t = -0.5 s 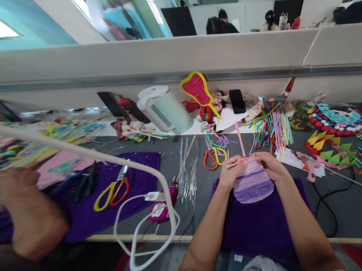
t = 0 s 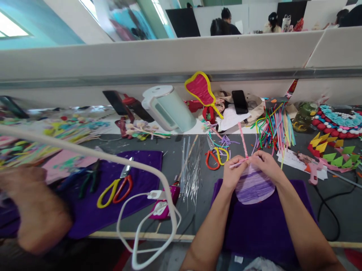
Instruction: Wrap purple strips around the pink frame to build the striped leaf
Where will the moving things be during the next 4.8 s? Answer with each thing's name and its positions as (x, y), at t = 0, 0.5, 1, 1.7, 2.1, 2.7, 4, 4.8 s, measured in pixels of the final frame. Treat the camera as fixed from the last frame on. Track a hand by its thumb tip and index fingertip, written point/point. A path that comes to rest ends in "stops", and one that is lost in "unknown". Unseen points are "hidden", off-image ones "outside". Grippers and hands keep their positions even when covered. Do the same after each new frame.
left hand: (249, 161)/(247, 166) (248, 161)/(244, 167) (248, 161)/(246, 166) (248, 160)/(244, 166) (251, 163)/(247, 168) (250, 162)/(246, 168) (250, 161)/(246, 167) (243, 155)/(244, 156)
right hand: (249, 159)/(253, 161) (253, 157)/(253, 158) (256, 151)/(257, 157) (251, 156)/(251, 157) (255, 158)/(255, 161) (254, 158)/(255, 162) (258, 153)/(257, 159) (257, 153)/(259, 155)

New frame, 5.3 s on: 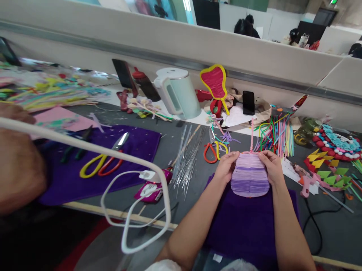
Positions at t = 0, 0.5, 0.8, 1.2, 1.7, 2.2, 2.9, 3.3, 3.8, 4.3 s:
left hand: (241, 153)/(240, 156) (238, 151)/(233, 152) (240, 154)/(243, 154) (240, 154)/(241, 153) (240, 160)/(241, 154) (239, 156)/(241, 152) (240, 155)/(243, 153) (241, 157)/(243, 155) (241, 157)/(242, 155) (241, 158)/(240, 154)

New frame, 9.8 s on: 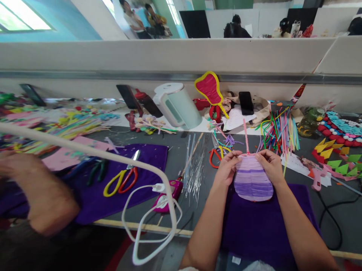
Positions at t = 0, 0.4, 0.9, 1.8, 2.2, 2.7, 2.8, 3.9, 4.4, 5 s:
left hand: (243, 158)/(241, 153) (244, 159)/(240, 154) (243, 158)/(240, 154) (240, 159)/(240, 152) (243, 160)/(240, 153) (243, 159)/(240, 153) (243, 159)/(240, 153) (243, 157)/(244, 153) (242, 158)/(241, 157) (241, 160)/(238, 164)

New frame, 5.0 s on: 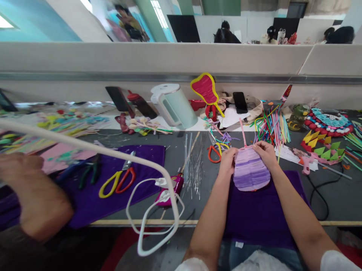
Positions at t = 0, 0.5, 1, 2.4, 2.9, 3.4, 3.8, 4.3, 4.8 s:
left hand: (238, 151)/(236, 155) (239, 151)/(236, 154) (238, 151)/(238, 150) (243, 147)/(244, 148) (242, 147)/(243, 147) (238, 147)/(239, 150) (239, 146)/(239, 148) (240, 149)/(239, 151) (239, 150)/(239, 152)
right hand: (254, 146)/(254, 148) (253, 146)/(254, 148) (252, 146)/(252, 148) (246, 151)/(242, 148) (254, 143)/(253, 143) (253, 145)/(252, 146) stops

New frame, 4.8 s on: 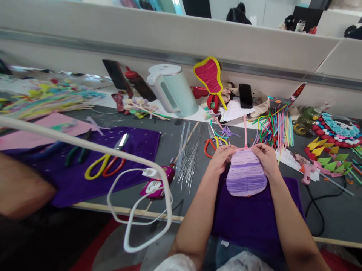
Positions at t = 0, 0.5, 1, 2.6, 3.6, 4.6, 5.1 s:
light purple pipe cleaner strip: hidden hidden hidden (257, 140) (255, 143) (270, 138) (265, 147)
right hand: (253, 148)/(252, 149) (252, 148)/(253, 150) (252, 149)/(253, 150) (254, 151)/(253, 153) (254, 147)/(254, 146) (273, 142)/(271, 138) (278, 146)/(273, 146)

